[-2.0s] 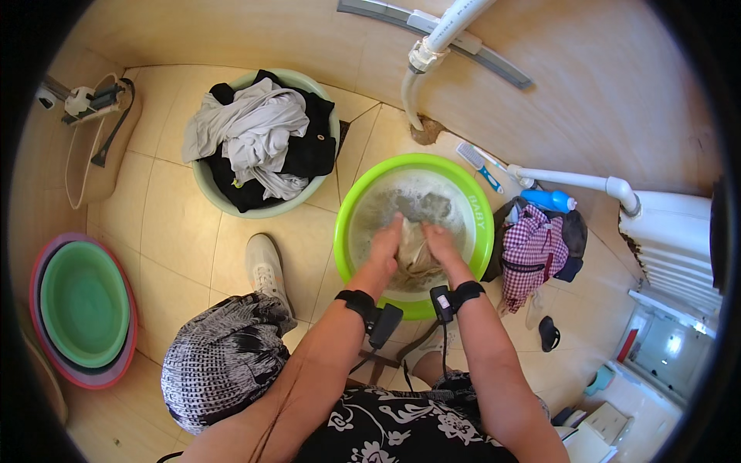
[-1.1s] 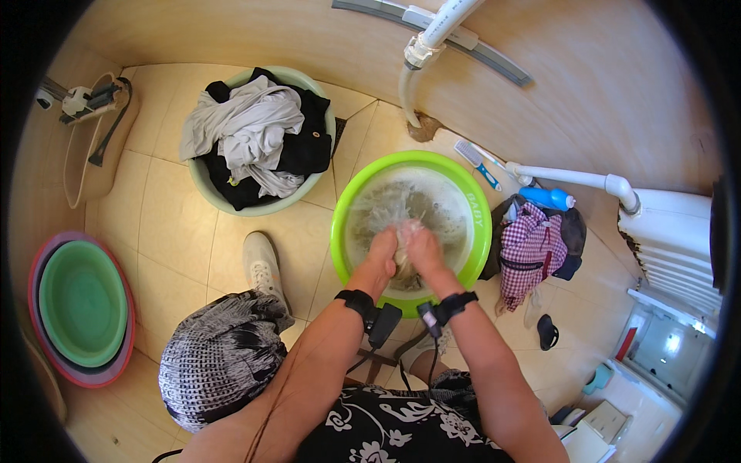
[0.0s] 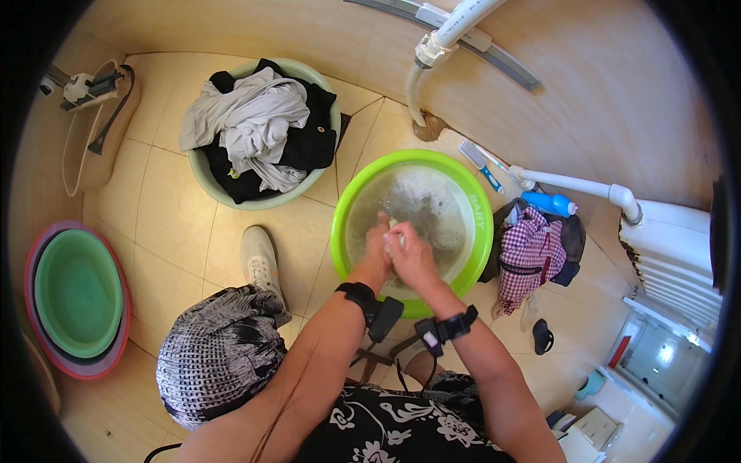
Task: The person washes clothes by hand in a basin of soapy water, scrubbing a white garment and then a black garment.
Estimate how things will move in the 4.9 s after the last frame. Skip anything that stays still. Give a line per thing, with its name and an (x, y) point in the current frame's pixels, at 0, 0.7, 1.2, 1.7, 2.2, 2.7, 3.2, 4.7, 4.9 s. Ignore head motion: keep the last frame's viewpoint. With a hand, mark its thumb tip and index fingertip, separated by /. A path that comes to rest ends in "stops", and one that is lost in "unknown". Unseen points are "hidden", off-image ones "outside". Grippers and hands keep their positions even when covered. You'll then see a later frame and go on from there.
off-white garment with mauve waistband: (394, 237) (415, 238) (395, 240) (404, 237) (393, 246) (416, 241) (398, 243) (419, 238) (397, 244)
left hand: (381, 212)/(396, 224) (392, 203)/(404, 210) (381, 204)/(391, 206) (387, 204)/(397, 212) (373, 204)/(385, 210) (393, 203)/(406, 211) (381, 199)/(386, 204) (407, 200)/(411, 211) (384, 215)/(377, 221)
right hand: (391, 234)/(396, 231) (437, 211)/(433, 216) (392, 226)/(395, 215) (416, 209)/(419, 218) (388, 235)/(390, 218) (428, 220)/(427, 219) (402, 225)/(403, 216) (435, 214)/(433, 215) (413, 221)/(419, 220)

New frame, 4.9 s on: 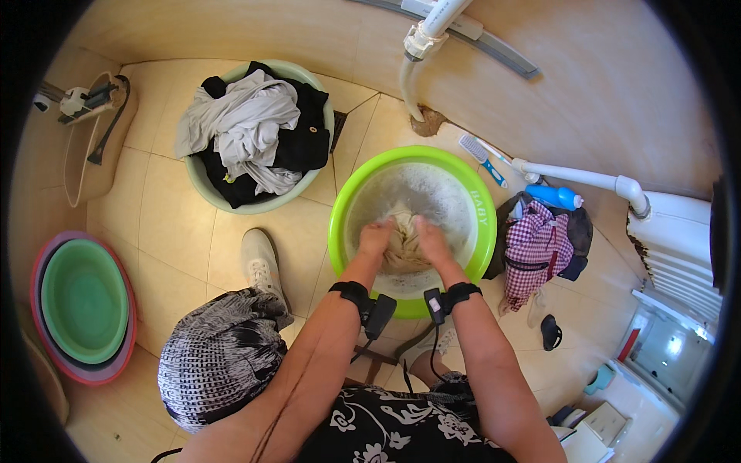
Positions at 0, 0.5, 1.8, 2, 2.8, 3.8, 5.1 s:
off-white garment with mauve waistband: (403, 243) (399, 235) (394, 230) (422, 241) (401, 234) (398, 238) (426, 243)
left hand: (389, 214)/(382, 220) (391, 203)/(410, 214) (391, 208)/(409, 219) (408, 208)/(417, 212) (393, 203)/(411, 210) (405, 205)/(411, 203) (409, 204)/(417, 212)
right hand: (419, 219)/(426, 218) (389, 242)/(391, 229) (391, 230)/(395, 227) (434, 211)/(429, 215) (386, 240)/(390, 223) (388, 242)/(397, 224) (438, 214)/(438, 217)

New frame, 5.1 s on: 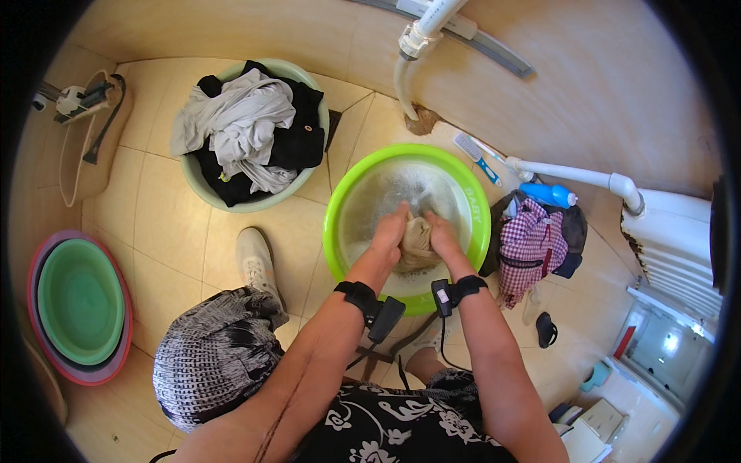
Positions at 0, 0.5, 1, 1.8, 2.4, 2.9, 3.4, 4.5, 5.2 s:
off-white garment with mauve waistband: (416, 242) (402, 247) (426, 242) (392, 237) (400, 244) (393, 231) (399, 244) (402, 246) (407, 229)
left hand: (398, 203)/(406, 211) (380, 206)/(387, 210) (412, 203)/(420, 211) (389, 202)/(403, 206) (375, 215)/(379, 216) (386, 204)/(396, 209) (381, 219)/(377, 218) (386, 209)/(382, 214) (387, 207)/(384, 201)
right hand: (427, 213)/(427, 216) (409, 220)/(412, 212) (429, 216)/(427, 215) (381, 239)/(387, 227) (412, 222)/(425, 218) (383, 232)/(388, 224) (422, 216)/(433, 214) (421, 216)/(426, 216) (434, 205)/(437, 202)

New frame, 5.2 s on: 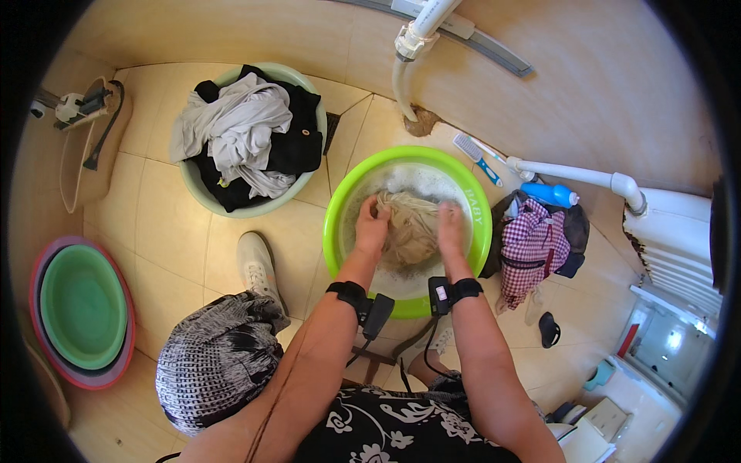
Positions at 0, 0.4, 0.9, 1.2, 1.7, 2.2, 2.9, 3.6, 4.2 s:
off-white garment with mauve waistband: (409, 230) (394, 248) (403, 254) (468, 252) (483, 293) (482, 286) (486, 315) (475, 280) (473, 272)
left hand: (388, 208)/(385, 203) (386, 208)/(393, 211) (407, 209)/(417, 222) (443, 209)/(446, 211) (510, 258)/(535, 226) (466, 227)/(474, 218) (479, 308)/(488, 296) (459, 205)/(481, 216) (432, 198)/(457, 204)
right hand: (435, 205)/(439, 202) (391, 235)/(393, 222) (416, 227)/(419, 230) (514, 231)/(494, 234) (499, 300)/(485, 286) (537, 285)/(531, 285) (531, 294)/(520, 289) (544, 274)/(535, 282) (553, 262)/(539, 258)

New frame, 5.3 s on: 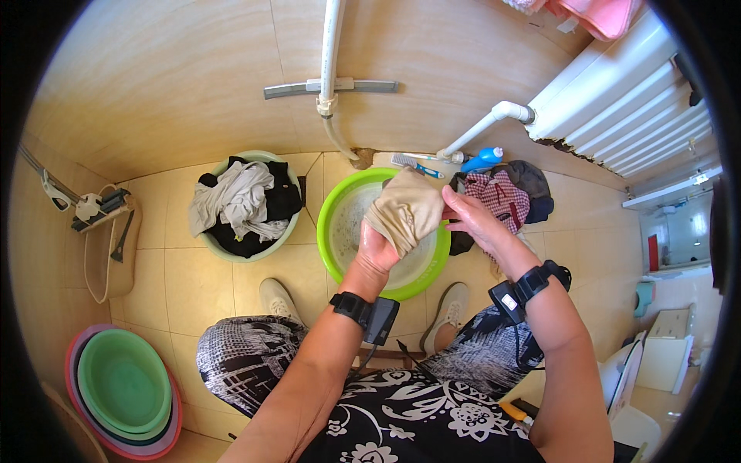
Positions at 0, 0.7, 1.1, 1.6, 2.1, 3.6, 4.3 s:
off-white garment with mauve waistband: (406, 211) (384, 232) (380, 244) (401, 242) (418, 239) (373, 239) (391, 263)
left hand: (384, 195)/(408, 184) (360, 239)/(366, 229) (353, 234)/(353, 219) (362, 254)/(361, 241) (384, 236)/(381, 228) (361, 224)/(365, 228) (371, 244)/(358, 246)
right hand: (441, 193)/(438, 205) (423, 241)/(425, 242) (407, 253)/(409, 233) (452, 235)/(446, 226) (455, 213)/(452, 205) (371, 241)/(372, 228) (390, 242)/(399, 232)

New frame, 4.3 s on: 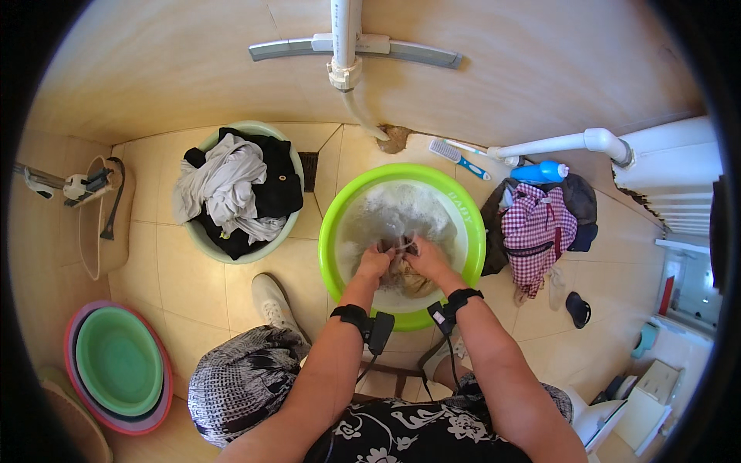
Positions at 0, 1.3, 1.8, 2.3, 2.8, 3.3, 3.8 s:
off-white garment with mauve waistband: (405, 270) (430, 263) (458, 269) (483, 276) (451, 252) (454, 272) (461, 248)
left hand: (386, 245)/(371, 242) (423, 229)/(433, 227) (450, 261)/(478, 238) (514, 298)/(496, 289) (468, 280)/(459, 256) (452, 281)/(447, 232) (432, 197)/(430, 163)
right hand: (409, 245)/(421, 233) (451, 270)/(443, 244) (469, 234)/(482, 197) (482, 256)/(482, 217) (449, 227)/(458, 208) (458, 260)/(479, 234) (471, 272)/(500, 264)

